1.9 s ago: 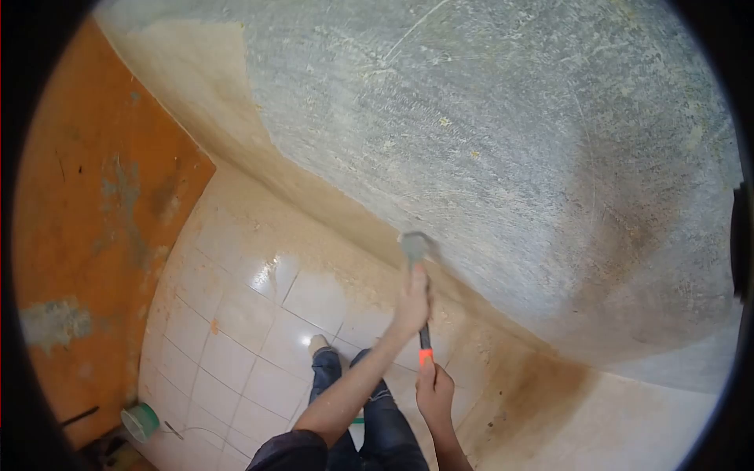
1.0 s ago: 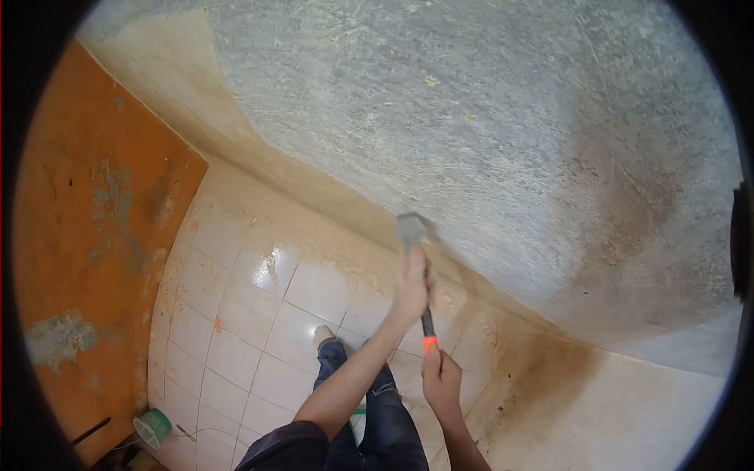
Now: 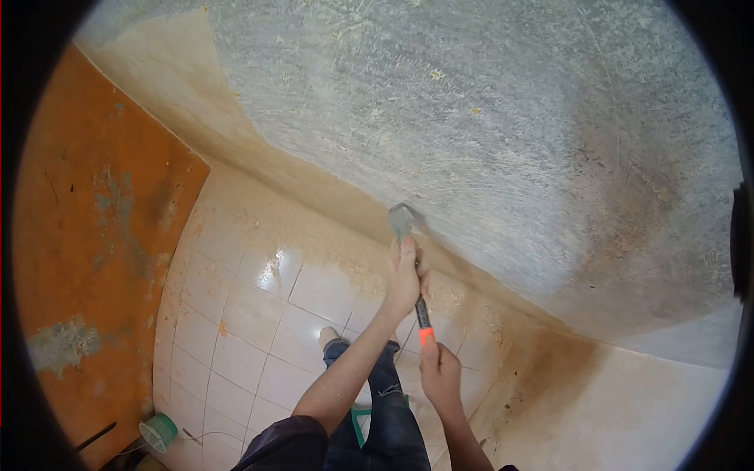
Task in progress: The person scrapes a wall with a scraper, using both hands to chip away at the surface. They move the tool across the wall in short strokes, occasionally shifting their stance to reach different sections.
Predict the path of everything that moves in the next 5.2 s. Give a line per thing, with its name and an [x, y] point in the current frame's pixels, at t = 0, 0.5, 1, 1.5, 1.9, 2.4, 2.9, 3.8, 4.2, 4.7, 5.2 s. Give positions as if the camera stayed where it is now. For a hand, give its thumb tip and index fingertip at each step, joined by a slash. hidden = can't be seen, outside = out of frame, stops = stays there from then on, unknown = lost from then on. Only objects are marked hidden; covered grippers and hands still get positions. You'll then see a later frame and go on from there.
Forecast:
long scraper with orange and black handle: [416, 284] [399, 274] [415, 283] [383, 268] [392, 277] [363, 250] [373, 260] [355, 254] [343, 242] [336, 244] [335, 250]
left hand: [409, 239]/[420, 251] [391, 226]/[403, 243] [402, 231]/[414, 248] [372, 218]/[384, 232] [383, 225]/[395, 241] [349, 203]/[365, 218] [362, 207]/[378, 222] [340, 201]/[358, 217] [333, 193]/[348, 209] [324, 195]/[342, 201] [323, 187]/[337, 198]
right hand: [427, 344]/[421, 359] [415, 333]/[411, 349] [425, 345]/[416, 359] [396, 330]/[389, 346] [401, 340]/[394, 359] [384, 314]/[385, 330] [386, 323]/[384, 341] [369, 322]/[367, 339] [362, 304]/[361, 321] [350, 313]/[349, 323] [350, 296]/[342, 333]

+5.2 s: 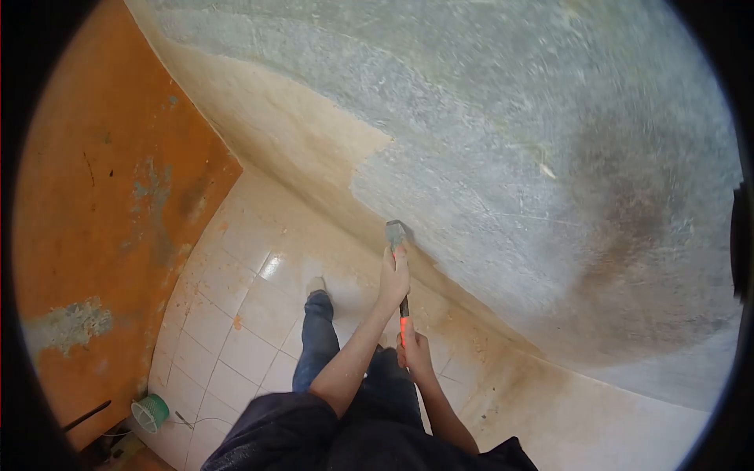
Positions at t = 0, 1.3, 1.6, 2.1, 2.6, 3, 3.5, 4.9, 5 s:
right hand: [411, 320]/[398, 343] [412, 320]/[401, 338] [407, 323]/[398, 344] [404, 322]/[396, 345] [399, 317]/[392, 339] [406, 318]/[400, 342] [394, 319]/[385, 342] [399, 319]/[390, 344] [402, 316]/[393, 341]

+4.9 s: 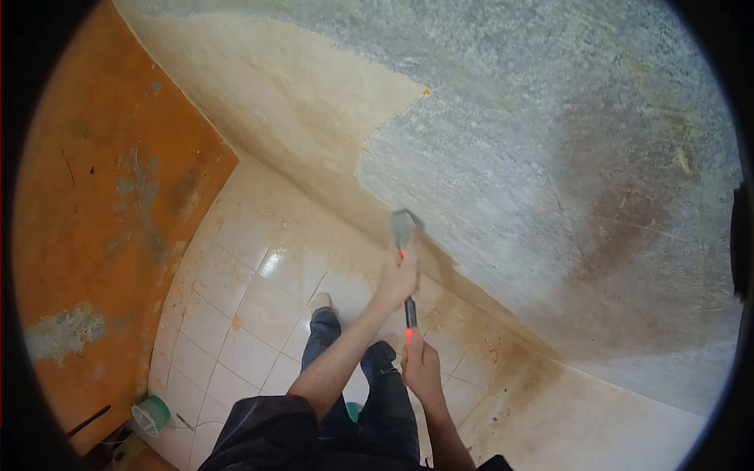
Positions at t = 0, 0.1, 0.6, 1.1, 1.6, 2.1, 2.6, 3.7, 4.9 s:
long scraper with orange and black handle: [408, 290] [414, 295] [397, 289] [405, 274] [413, 294] [401, 290] [397, 285] [404, 282] [383, 278]
left hand: [419, 243]/[415, 261] [417, 242]/[412, 257] [413, 233]/[402, 245] [396, 213]/[400, 235] [417, 236]/[417, 257] [408, 241]/[404, 260] [404, 228]/[403, 246] [406, 227]/[405, 248] [394, 223]/[389, 237]
right hand: [417, 337]/[405, 366] [421, 333]/[409, 362] [401, 338]/[384, 361] [423, 319]/[419, 341] [418, 342]/[408, 365] [407, 336]/[396, 365] [403, 332]/[391, 360] [417, 329]/[408, 363] [391, 325]/[383, 356]

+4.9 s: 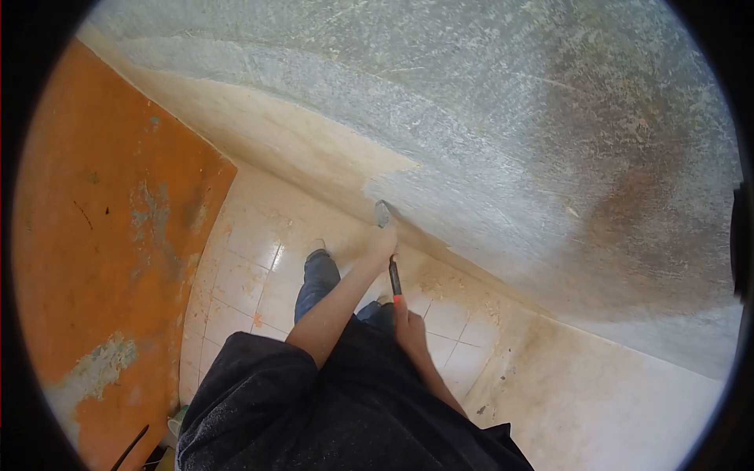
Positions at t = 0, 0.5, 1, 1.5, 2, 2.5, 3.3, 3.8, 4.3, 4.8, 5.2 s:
long scraper with orange and black handle: [392, 265] [401, 267] [399, 266] [386, 260] [395, 264] [393, 260] [390, 256] [440, 283] [470, 306] [461, 300] [463, 298]
left hand: [395, 222]/[393, 233] [397, 230]/[396, 237] [397, 227]/[396, 234] [388, 216]/[388, 225] [399, 222]/[394, 231] [390, 214]/[392, 229] [388, 214]/[385, 224] [437, 242]/[430, 243] [472, 281]/[474, 279] [462, 285]/[467, 292] [462, 283]/[465, 292]
right hand: [403, 300]/[399, 325] [409, 299]/[406, 326] [411, 303]/[406, 328] [396, 295]/[395, 322] [407, 300]/[405, 329] [404, 302]/[402, 326] [409, 297]/[403, 323] [451, 325]/[441, 331] [474, 337]/[460, 346] [465, 327]/[457, 343] [472, 326]/[463, 341]

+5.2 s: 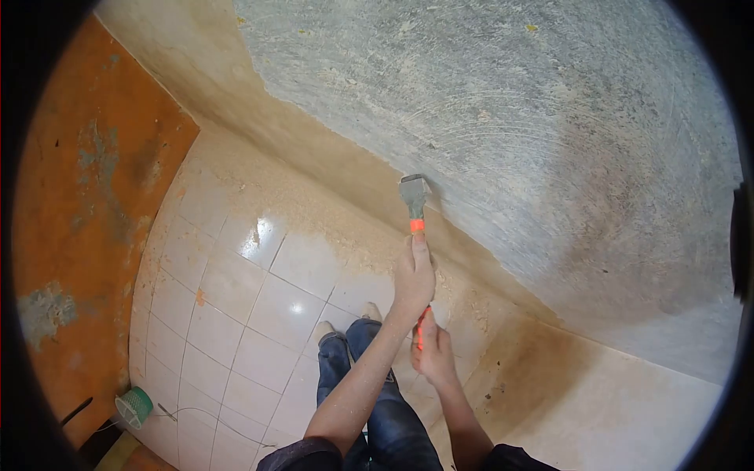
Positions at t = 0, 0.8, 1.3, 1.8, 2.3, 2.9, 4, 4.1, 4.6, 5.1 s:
long scraper with orange and black handle: [419, 263] [428, 261] [416, 255] [412, 245] [416, 250] [399, 239] [393, 239] [403, 252] [392, 238] [374, 225]
left hand: [417, 234]/[425, 254] [423, 229]/[435, 255] [409, 221]/[421, 250] [401, 209]/[417, 239] [406, 211]/[421, 243] [392, 201]/[408, 233] [387, 200]/[403, 231] [394, 208]/[409, 240] [381, 197]/[399, 226] [362, 185]/[378, 221]
right hand: [434, 315]/[419, 340] [441, 319]/[428, 348] [431, 310]/[420, 339] [432, 301]/[422, 333] [435, 309]/[421, 340] [422, 296]/[412, 329] [416, 295]/[402, 331] [416, 306]/[400, 342] [409, 295]/[399, 330] [392, 281]/[382, 316]

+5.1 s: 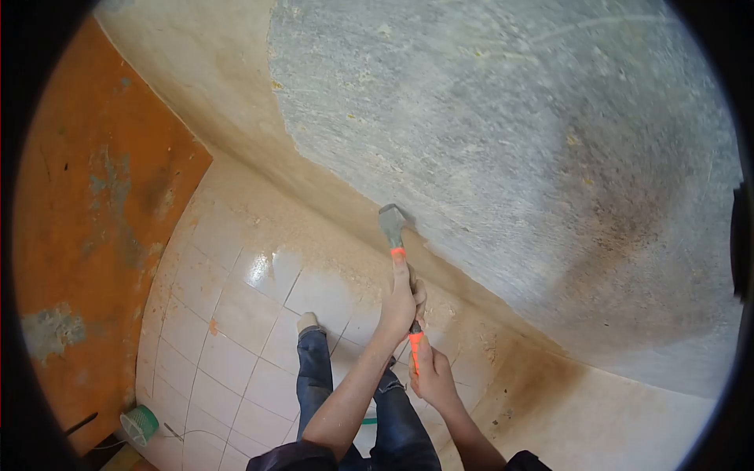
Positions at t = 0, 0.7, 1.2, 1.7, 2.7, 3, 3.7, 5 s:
long scraper with orange and black handle: [406, 292] [396, 293] [385, 283] [379, 279] [360, 255] [366, 269] [374, 269] [364, 261]
left hand: [396, 256]/[410, 288] [385, 247]/[398, 285] [373, 241]/[390, 272] [371, 241]/[384, 275] [344, 212]/[366, 248] [357, 226]/[370, 264] [359, 219]/[376, 230] [345, 207]/[366, 224]
right hand: [422, 342]/[411, 370] [409, 344]/[395, 374] [397, 339]/[384, 367] [396, 334]/[386, 367] [389, 308]/[381, 347] [383, 330]/[371, 352] [394, 331]/[387, 358] [387, 327]/[381, 355]

